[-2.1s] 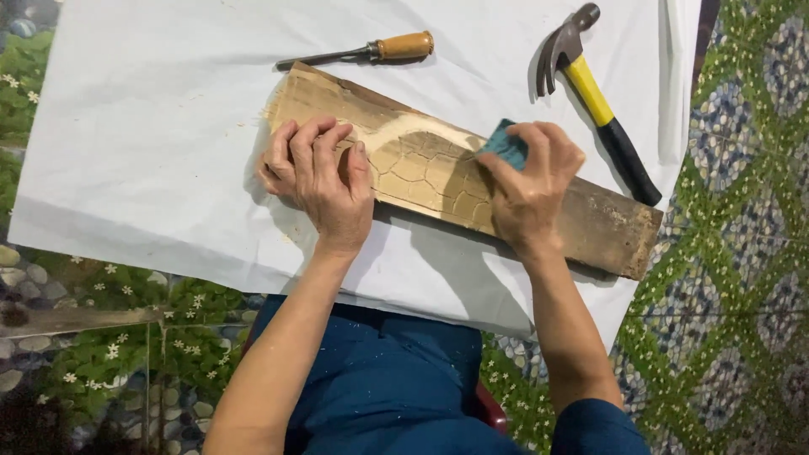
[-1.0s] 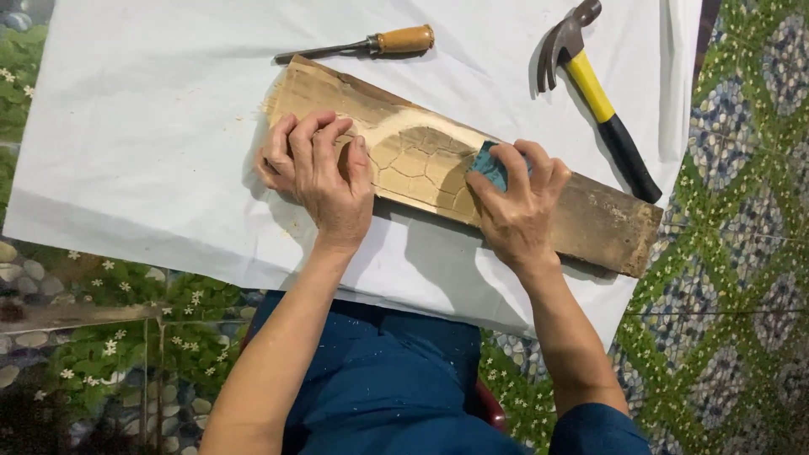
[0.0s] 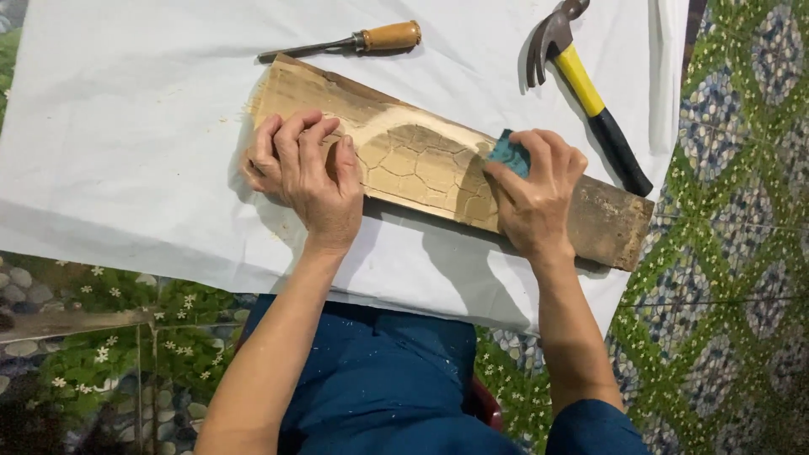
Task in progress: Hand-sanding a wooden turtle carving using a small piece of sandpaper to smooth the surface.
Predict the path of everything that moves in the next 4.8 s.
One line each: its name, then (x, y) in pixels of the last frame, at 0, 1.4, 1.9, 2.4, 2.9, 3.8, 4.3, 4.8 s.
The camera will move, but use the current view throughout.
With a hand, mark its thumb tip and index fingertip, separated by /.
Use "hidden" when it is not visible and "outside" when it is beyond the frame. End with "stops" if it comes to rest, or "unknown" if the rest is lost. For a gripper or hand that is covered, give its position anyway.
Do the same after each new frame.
small teal folded sandpaper: (509, 155) (524, 188) (506, 189) (498, 211) (519, 222) (479, 212) (497, 224) (500, 225)
right hand: (483, 169)/(490, 172) (496, 200)/(500, 203) (480, 197)/(485, 200) (479, 221)/(476, 221) (517, 225)/(496, 231) (483, 223)/(460, 221) (489, 223)/(481, 225) (481, 223)/(478, 220)

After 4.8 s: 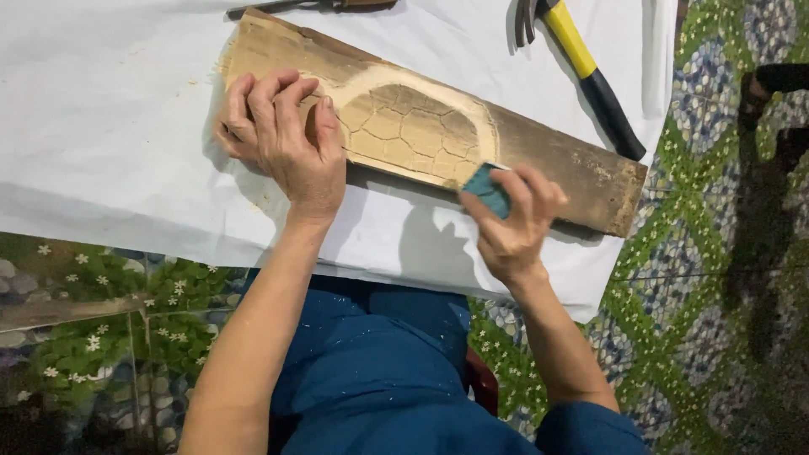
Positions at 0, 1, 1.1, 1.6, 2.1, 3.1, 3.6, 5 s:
small teal folded sandpaper: (488, 190) (544, 215) (539, 204) (515, 182) (541, 165) (513, 156) (523, 147) (626, 257)
left hand: (317, 98)/(316, 88) (480, 189)/(470, 188) (481, 187)/(470, 189) (481, 180)/(470, 180) (479, 179)/(470, 179) (479, 178)/(469, 175) (477, 179)/(470, 177) (198, 103)/(148, 88)
right hand: (469, 189)/(466, 185) (547, 220)/(523, 215) (535, 210)/(516, 208) (496, 188)/(493, 197) (513, 168)/(517, 185) (488, 168)/(486, 168) (502, 152)/(500, 159) (622, 256)/(639, 244)

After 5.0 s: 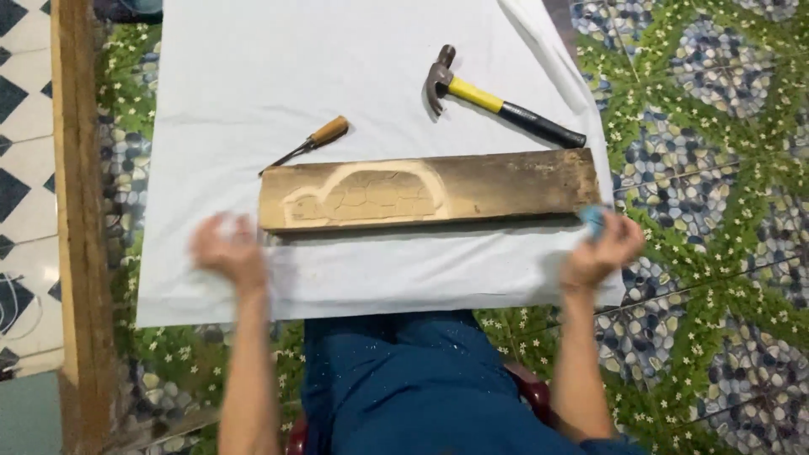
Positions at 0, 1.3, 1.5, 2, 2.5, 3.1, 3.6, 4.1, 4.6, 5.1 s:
small teal folded sandpaper: (593, 222) (580, 222) (479, 190) (434, 176) (427, 178) (403, 176) (380, 183) (359, 188) (353, 188) (343, 214)
left hand: (245, 216)/(220, 216) (246, 265)/(212, 256) (333, 251)/(281, 229) (333, 242)/(284, 223) stops
right hand: (592, 224)/(594, 207) (592, 232)/(578, 221) (480, 196)/(469, 188) (426, 183)/(423, 180) (424, 184)/(418, 183) (403, 177)/(394, 178) (378, 189)/(372, 186) (350, 199)/(348, 193) (356, 189)/(345, 192) (329, 230)/(336, 218)

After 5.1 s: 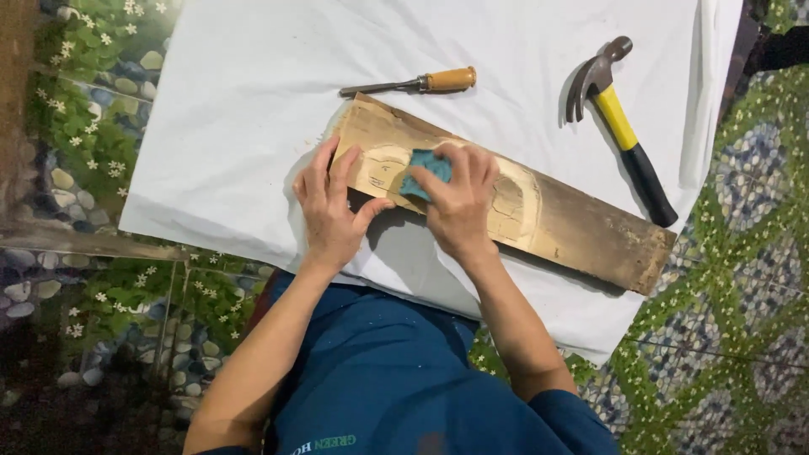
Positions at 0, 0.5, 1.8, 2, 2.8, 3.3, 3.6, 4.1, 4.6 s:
small teal folded sandpaper: (427, 174) (433, 194) (506, 274) (558, 228) (520, 173) (528, 167) (519, 164) (542, 161) (524, 178)
left hand: (398, 204)/(356, 151) (397, 202)/(355, 151) (512, 248)/(495, 248) (465, 204)/(451, 183) (421, 175)/(418, 173) stops
right hand: (402, 185)/(415, 173) (430, 201)/(415, 203) (523, 255)/(516, 238) (552, 218)/(548, 209) (505, 176)/(502, 175) (510, 173)/(504, 174) (501, 169)/(496, 171) (525, 169)/(517, 170) (505, 183)/(501, 185)

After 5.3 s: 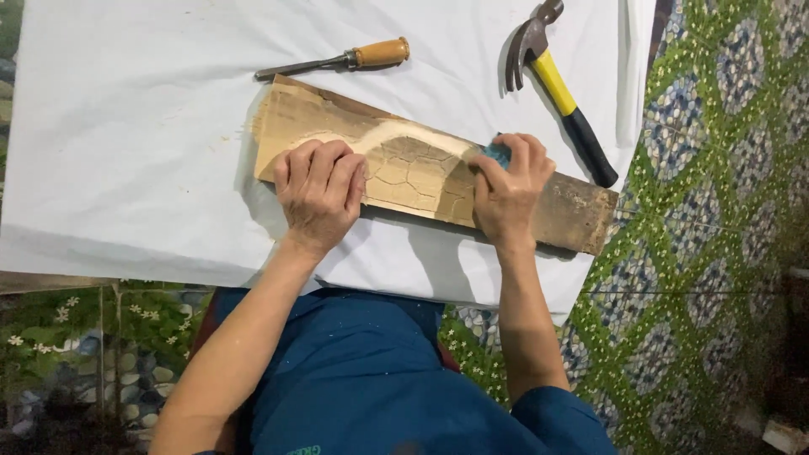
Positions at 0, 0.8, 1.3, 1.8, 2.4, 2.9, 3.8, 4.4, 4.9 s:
small teal folded sandpaper: (496, 155) (503, 161) (496, 186) (493, 194) (490, 218) (470, 218) (454, 204) (446, 206) (490, 221)
right hand: (478, 160)/(475, 166) (484, 166)/(480, 169) (478, 188)/(476, 195) (475, 194)/(473, 201) (483, 223)/(471, 222) (459, 225)/(449, 226) (446, 213)/(436, 216) (436, 218)/(429, 216) (480, 227)/(466, 225)

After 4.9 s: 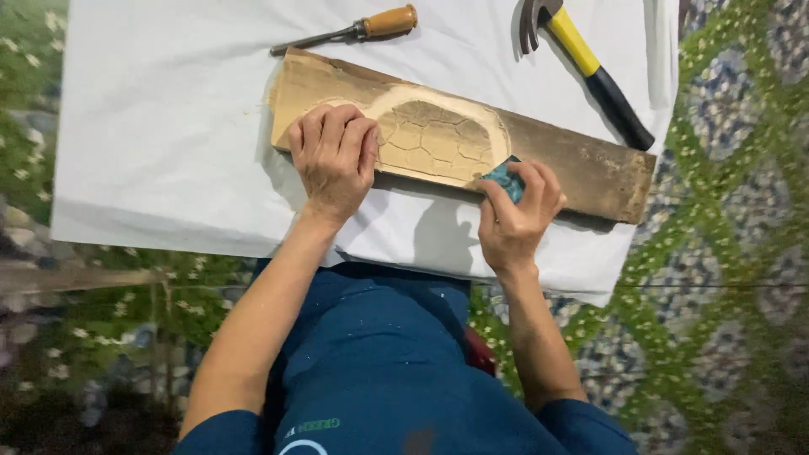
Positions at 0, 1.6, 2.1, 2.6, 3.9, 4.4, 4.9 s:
small teal folded sandpaper: (504, 181) (413, 162) (459, 143) (453, 92) (495, 106) (502, 107) (506, 119)
right hand: (493, 188)/(479, 188) (406, 173)/(394, 175) (447, 150)/(436, 148) (442, 106)/(431, 105) (480, 115)/(469, 117) (488, 114)/(476, 120) (492, 124)/(483, 130)

